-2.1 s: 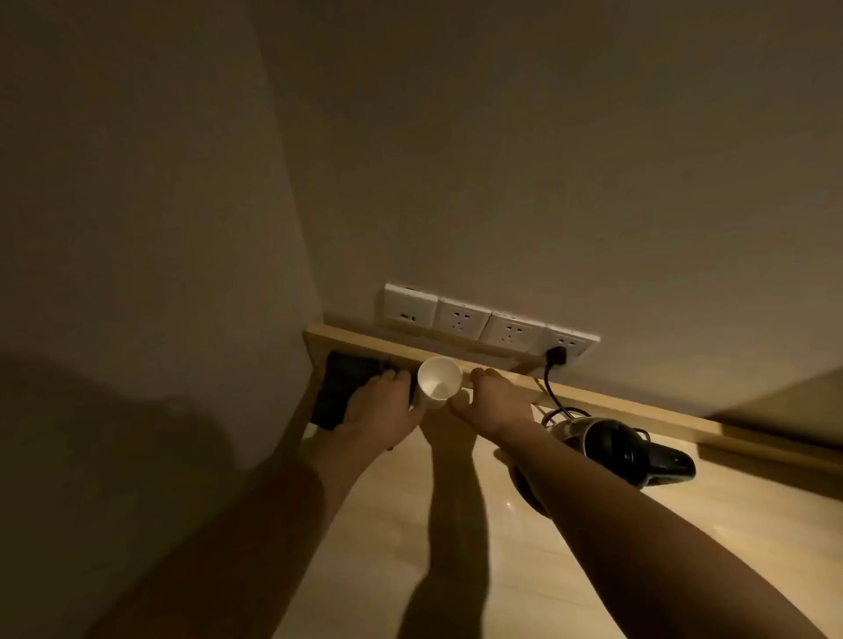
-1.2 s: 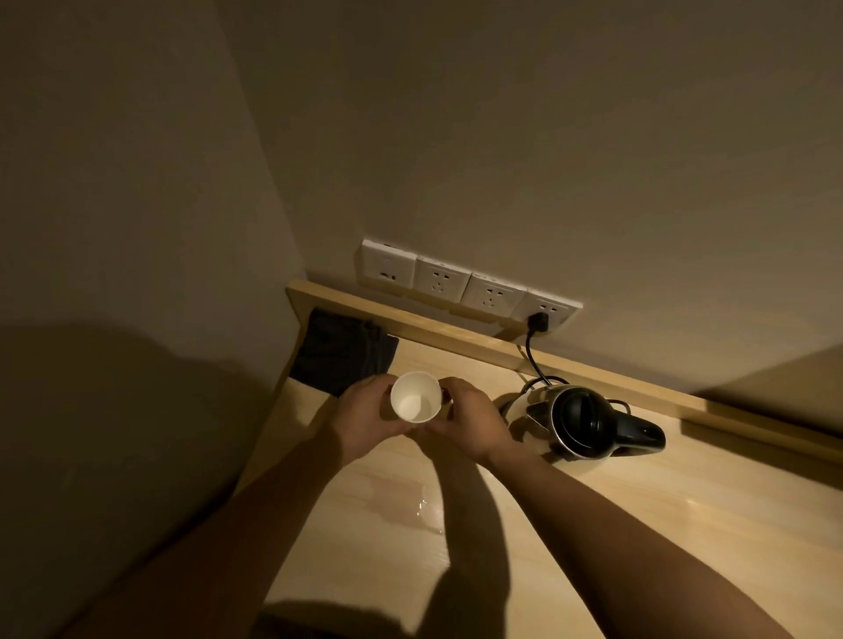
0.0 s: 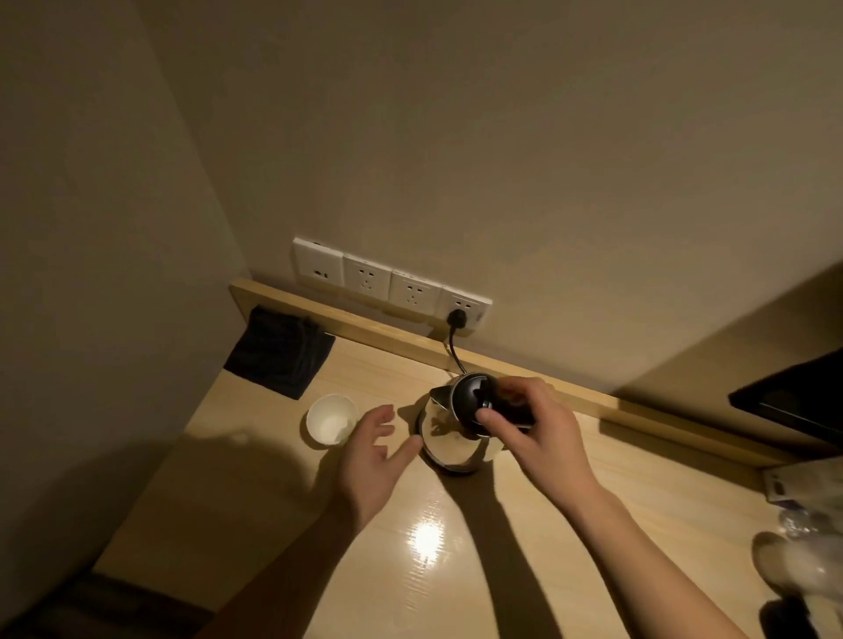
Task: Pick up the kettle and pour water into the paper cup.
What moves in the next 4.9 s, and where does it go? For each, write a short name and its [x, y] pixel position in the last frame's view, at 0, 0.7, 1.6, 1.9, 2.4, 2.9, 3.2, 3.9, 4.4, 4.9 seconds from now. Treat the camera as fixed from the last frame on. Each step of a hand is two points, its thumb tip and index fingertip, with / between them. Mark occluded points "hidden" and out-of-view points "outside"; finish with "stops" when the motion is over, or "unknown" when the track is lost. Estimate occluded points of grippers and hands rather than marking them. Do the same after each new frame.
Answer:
steel electric kettle with black handle: [466, 422] [468, 417] [417, 437] [419, 442] [423, 444] [429, 442] stops
left hand: [418, 442]/[394, 405] [484, 443]/[442, 403] [402, 462]/[385, 433] [400, 462]/[390, 442] [400, 462]/[396, 447] [401, 459]/[400, 445] stops
right hand: [479, 414]/[491, 385] [497, 439]/[498, 384] [408, 436]/[414, 382] [397, 433]/[407, 386] [392, 432]/[402, 386] [388, 425]/[402, 387] [386, 423]/[401, 386] stops

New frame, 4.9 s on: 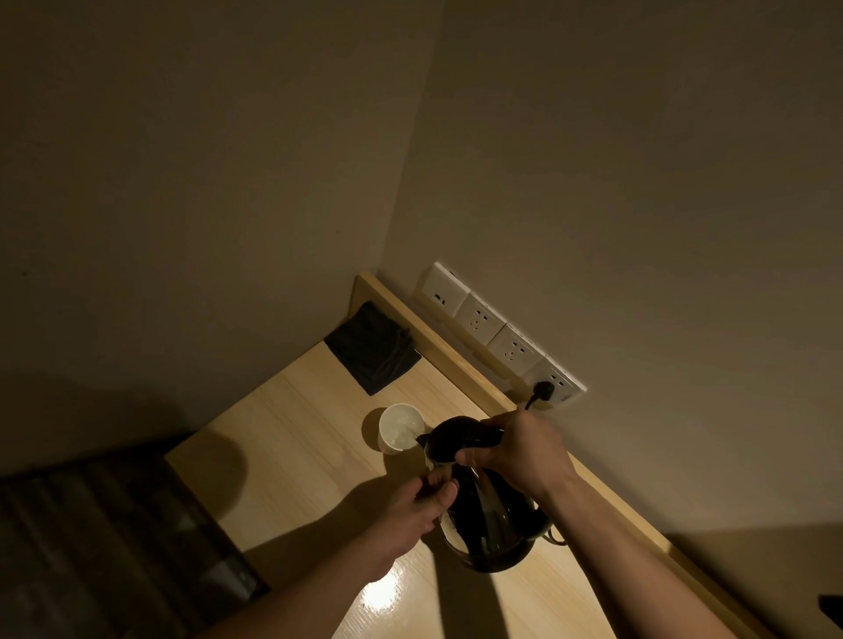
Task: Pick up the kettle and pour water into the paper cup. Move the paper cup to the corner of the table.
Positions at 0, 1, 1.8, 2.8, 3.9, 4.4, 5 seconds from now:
white paper cup: [402, 428] [402, 428] [402, 428] [402, 428] [435, 387] [444, 371] [444, 373]
steel electric kettle with black handle: [479, 491] [516, 481] [529, 492] [536, 495] stops
left hand: [461, 487]/[454, 480] [514, 512]/[505, 473] [532, 532]/[516, 494] [381, 449]/[387, 384] [425, 400]/[434, 371] [436, 381]/[448, 353] [419, 380]/[431, 356]
right hand: [459, 448]/[478, 422] [545, 505]/[564, 463] [563, 527]/[581, 479] [391, 454]/[439, 413] [427, 403]/[451, 382] [439, 385]/[460, 367] [435, 395]/[466, 374]

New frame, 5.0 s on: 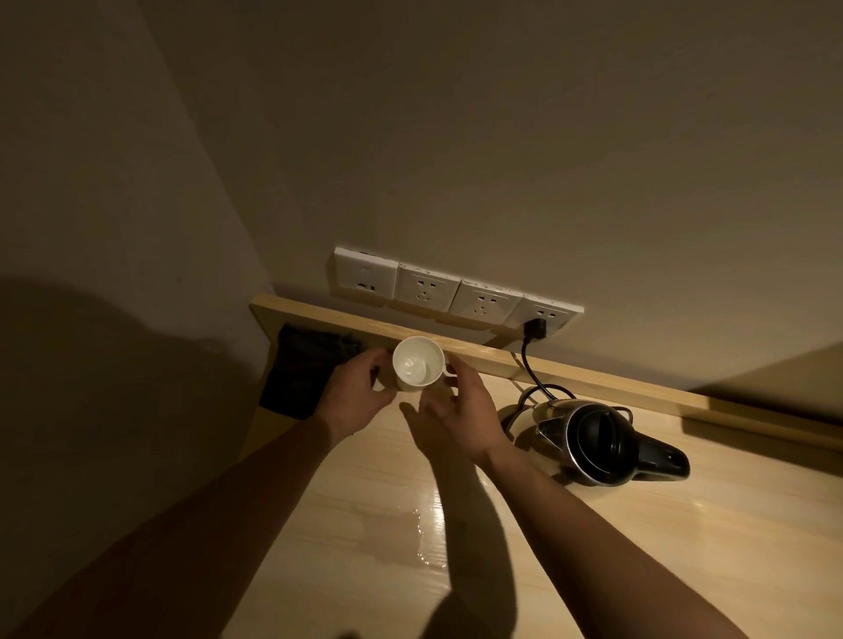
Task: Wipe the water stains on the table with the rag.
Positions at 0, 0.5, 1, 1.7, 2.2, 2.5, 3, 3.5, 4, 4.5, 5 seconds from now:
dark gray rag: [306, 370] [325, 372] [324, 366] [325, 380] [302, 465] [281, 537] [264, 615] [356, 502] [387, 443] [382, 446] [386, 436]
left hand: [395, 393]/[393, 356] [346, 397]/[338, 353] [351, 390]/[341, 346] [352, 406]/[343, 357] [329, 500]/[316, 440] [310, 579]/[295, 508] outside/[268, 610] [351, 500]/[365, 469] [384, 460]/[379, 410] [327, 486]/[314, 429] [326, 486]/[314, 429]
right hand: [423, 404]/[443, 355] [406, 610]/[472, 514] [404, 619]/[468, 529] [404, 613]/[466, 528] [403, 619]/[465, 533] [404, 623]/[465, 536] [405, 625]/[466, 538] [405, 620]/[467, 533] [406, 616]/[468, 530] [397, 610]/[461, 521] [344, 445]/[362, 400]

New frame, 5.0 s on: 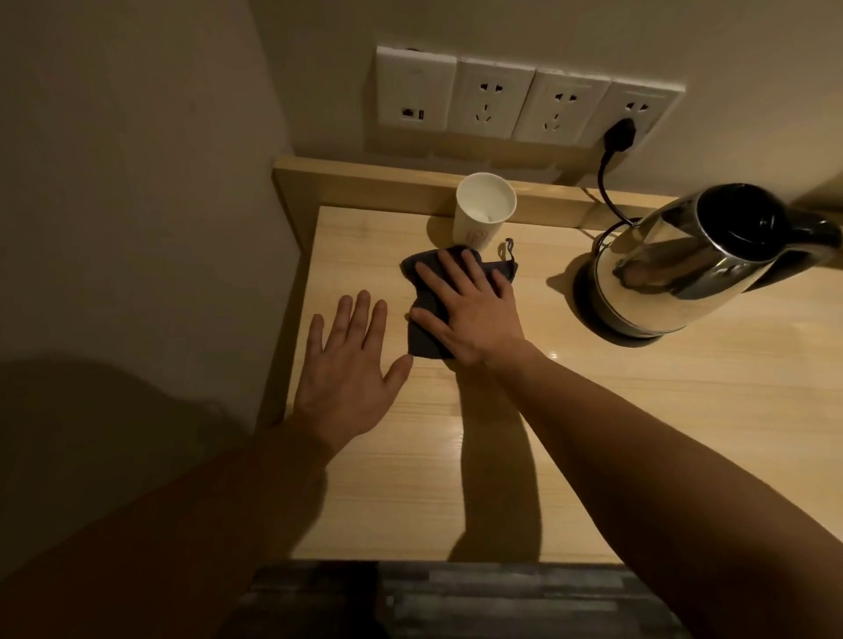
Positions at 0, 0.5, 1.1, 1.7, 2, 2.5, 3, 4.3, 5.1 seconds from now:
dark gray rag: [456, 300] [470, 327] [476, 418] [478, 518] [547, 535] [516, 289] [524, 335] [641, 505] [569, 390]
left hand: [406, 352]/[377, 298] [404, 351]/[376, 298] [405, 353]/[377, 299] [432, 388]/[404, 334] [448, 403]/[408, 346] [448, 400]/[407, 343] [450, 399]/[408, 341] [516, 438]/[480, 378] [514, 433]/[479, 375]
right hand: [417, 306]/[424, 261] [427, 345]/[441, 288] [424, 459]/[446, 377] [456, 560]/[448, 502] [566, 486]/[519, 492] [488, 306]/[497, 261] [495, 373]/[504, 312] [656, 481]/[630, 492] [562, 417]/[556, 368]

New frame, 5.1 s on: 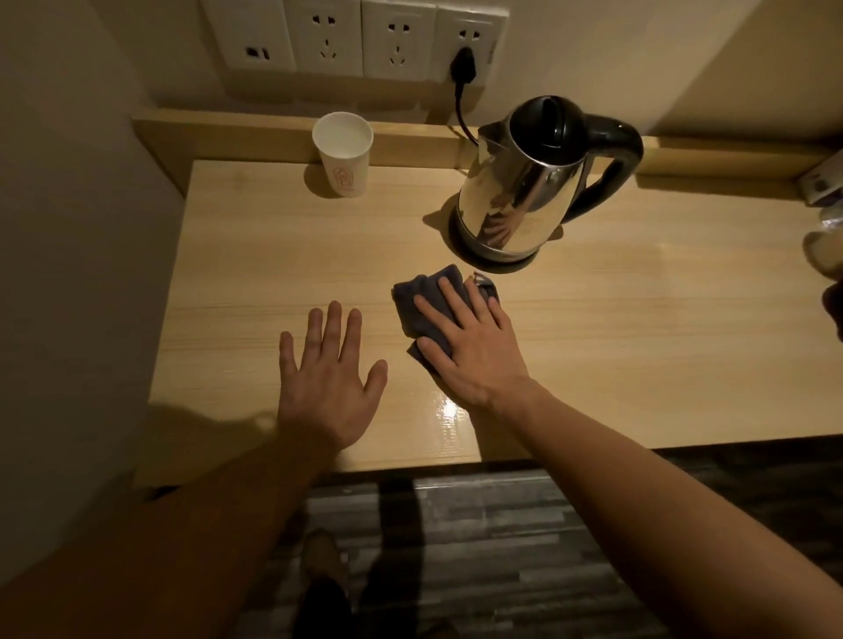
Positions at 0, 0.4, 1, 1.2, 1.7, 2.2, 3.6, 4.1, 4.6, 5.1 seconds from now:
dark gray rag: [441, 316] [460, 396] [561, 344] [523, 294] [520, 312] [515, 422] [574, 327] [567, 410] [504, 498] [305, 385]
left hand: [381, 355]/[350, 306] [380, 357]/[350, 308] [439, 374]/[404, 324] [437, 374]/[404, 325] [439, 374]/[406, 323] [438, 373]/[405, 323] [438, 373]/[405, 322] [439, 375]/[405, 323] [433, 372]/[414, 329] [280, 335]/[299, 316]
right hand: [423, 336]/[422, 294] [445, 426]/[441, 376] [570, 307]/[544, 320] [509, 301]/[509, 270] [490, 329]/[494, 289] [498, 451]/[496, 407] [540, 346]/[553, 306] [543, 435]/[546, 392] [560, 442]/[474, 439] [316, 319]/[267, 342]

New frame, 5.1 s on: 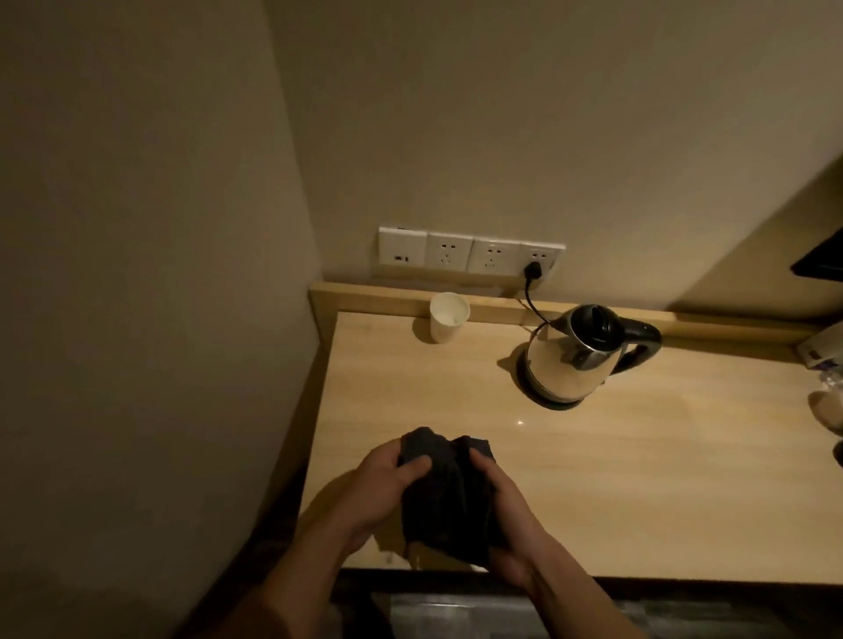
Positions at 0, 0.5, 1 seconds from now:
dark gray rag: [448, 495] [399, 391] [385, 351]
left hand: [428, 457]/[436, 443] [367, 363]/[366, 357] [358, 323]/[357, 328]
right hand: [464, 453]/[429, 464] [421, 356]/[407, 362] [408, 327]/[408, 336]

